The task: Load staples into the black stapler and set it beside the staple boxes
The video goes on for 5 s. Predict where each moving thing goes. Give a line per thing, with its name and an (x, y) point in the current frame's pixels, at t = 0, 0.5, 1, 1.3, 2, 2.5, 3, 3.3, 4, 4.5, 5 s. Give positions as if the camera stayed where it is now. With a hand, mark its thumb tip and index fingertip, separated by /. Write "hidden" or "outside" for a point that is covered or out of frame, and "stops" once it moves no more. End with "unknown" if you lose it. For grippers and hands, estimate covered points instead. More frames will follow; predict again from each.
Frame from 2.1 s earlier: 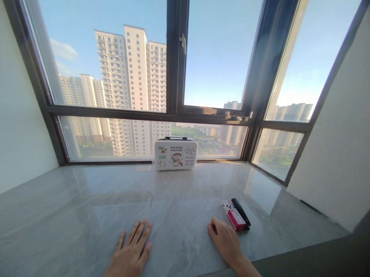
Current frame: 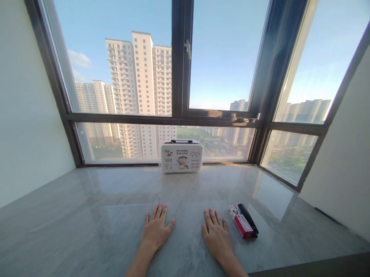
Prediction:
black stapler: (248, 219) (248, 219) (248, 220) (228, 220) (187, 226) (190, 231) (190, 234) (202, 238) (194, 229) stops
pink staple box: (244, 225) (244, 225) (245, 226) (223, 226) (162, 226) (144, 230) (141, 242) stops
pink staple box: hidden hidden hidden hidden hidden (165, 233) (170, 236) (173, 239) (186, 250) (185, 250) (180, 250)
small white staple box: (235, 211) (235, 211) (235, 213) (218, 212) (174, 213) stops
right hand: (204, 225)/(206, 211) (205, 237)/(206, 220) (255, 211)/(253, 215) (225, 218)/(227, 227) (187, 220)/(187, 220) (189, 226)/(189, 225) (190, 230)/(192, 228) (200, 231)/(200, 225) (209, 213)/(203, 210) (190, 244)/(194, 250) (183, 236)/(183, 234)

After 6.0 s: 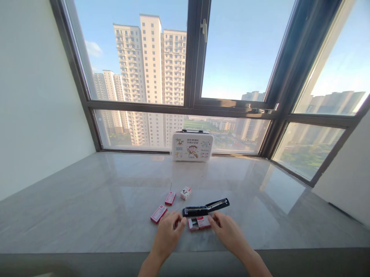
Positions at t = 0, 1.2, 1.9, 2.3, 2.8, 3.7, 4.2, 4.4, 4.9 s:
black stapler: (205, 209) (194, 206) (208, 206) (210, 208) (210, 216) (164, 205) stops
pink staple box: (159, 214) (159, 214) (159, 210) hidden hidden hidden hidden (150, 208) (146, 212)
pink staple box: (170, 198) (170, 198) (170, 198) (171, 196) (179, 192) (153, 194) (152, 194) (152, 196) (151, 197)
pink staple box: (200, 223) (203, 222) (168, 217) (172, 212) (167, 211) (157, 209) (156, 209) stops
small white staple box: (186, 193) (186, 193) (186, 193) (186, 193) (186, 194) (159, 195) stops
left hand: (186, 218)/(184, 225) (195, 218)/(196, 218) (171, 216)/(168, 215) (176, 211)/(176, 195) (186, 203)/(188, 194) (154, 205)/(160, 196) (149, 209)/(158, 196) (146, 209)/(154, 193) (197, 215)/(199, 201)
right hand: (209, 217)/(213, 225) (188, 207)/(194, 203) (202, 202)/(207, 202) (203, 203)/(207, 202) (212, 208)/(209, 208) (165, 202)/(162, 208) (164, 201)/(161, 208) (172, 200)/(168, 204) (218, 208)/(217, 197)

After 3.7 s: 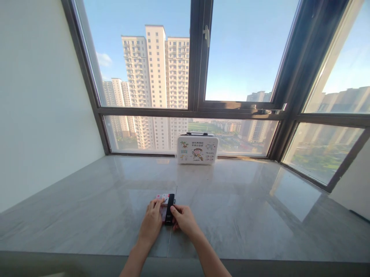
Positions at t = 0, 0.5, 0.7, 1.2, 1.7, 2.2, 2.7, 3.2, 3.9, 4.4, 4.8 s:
left hand: (160, 209)/(165, 200) (155, 212)/(164, 200) (152, 212)/(159, 196) (203, 220)/(205, 206) (198, 211)/(196, 200) unknown
right hand: (171, 206)/(168, 212) (169, 205)/(167, 213) (178, 205)/(174, 208) (225, 213)/(223, 202) (226, 215)/(224, 203) unknown

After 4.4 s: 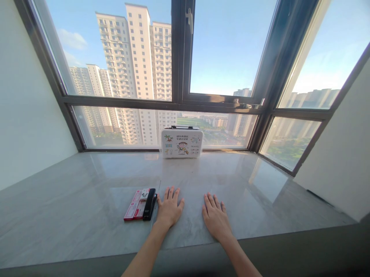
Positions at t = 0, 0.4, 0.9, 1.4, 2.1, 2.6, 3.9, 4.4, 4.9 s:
black stapler: (149, 204) (149, 204) (149, 204) (149, 204) (149, 204) (149, 204) (177, 198) (189, 197) (189, 197)
pink staple box: (139, 211) (139, 211) (139, 211) (139, 211) (139, 211) (139, 211) (139, 211) (139, 211) (179, 216)
right hand: (205, 207)/(205, 195) (205, 208)/(205, 196) (204, 208)/(205, 196) (205, 208)/(205, 196) (202, 203)/(204, 192) (198, 197)/(201, 187) (173, 196)/(177, 191) (216, 195)/(208, 194) (183, 209)/(184, 214)

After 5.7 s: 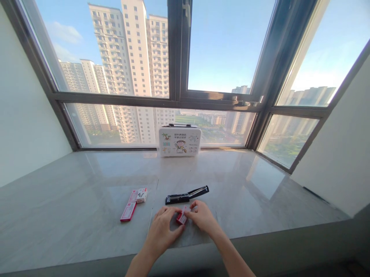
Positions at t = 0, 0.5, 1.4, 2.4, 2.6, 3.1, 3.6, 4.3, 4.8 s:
black stapler: (187, 197) (187, 197) (187, 197) (186, 195) (185, 196) (185, 196) (185, 200) (203, 204) (191, 214)
pink staple box: (183, 215) (190, 214) (191, 215) (184, 214) (184, 214) (184, 214) (184, 214) (185, 215) (180, 226)
left hand: (181, 225)/(182, 215) (175, 222)/(177, 209) (175, 217)/(175, 208) (173, 204)/(172, 200) (173, 204)/(172, 200) (173, 205)/(171, 201) (173, 207)/(173, 202) (177, 222)/(194, 213) (183, 237)/(183, 213)
right hand: (186, 212)/(190, 211) (200, 210)/(202, 213) (198, 216)/(197, 209) (174, 199)/(174, 197) (173, 200)/(172, 197) (175, 208)/(176, 201) (192, 189)/(190, 187) (196, 199)/(199, 199) (189, 209)/(186, 211)

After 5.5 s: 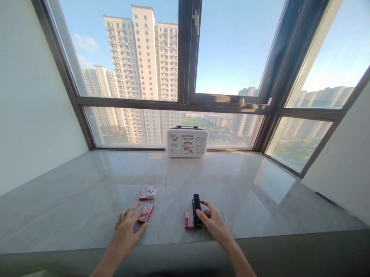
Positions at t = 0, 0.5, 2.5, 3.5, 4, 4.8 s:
black stapler: (197, 211) (198, 209) (199, 210) (200, 204) (250, 198) (250, 197)
pink staple box: (146, 213) (190, 216) (191, 224) (193, 219) (247, 210) (248, 209)
pink staple box: (143, 193) (143, 193) (143, 193) (192, 209) (245, 202) (246, 201)
pink staple box: (189, 219) (189, 219) (189, 219) (193, 219) (218, 216) (248, 211)
small white staple box: (151, 192) (151, 192) (151, 192) (190, 196) (237, 191) (237, 190)
left hand: (145, 220)/(148, 211) (197, 228)/(194, 207) (170, 195)/(169, 212) (193, 195)/(188, 212) unknown
right hand: (198, 209)/(200, 202) (197, 208)/(198, 205) (196, 226)/(203, 207) (196, 224)/(195, 207) (247, 212)/(243, 206) (228, 222)/(233, 229)

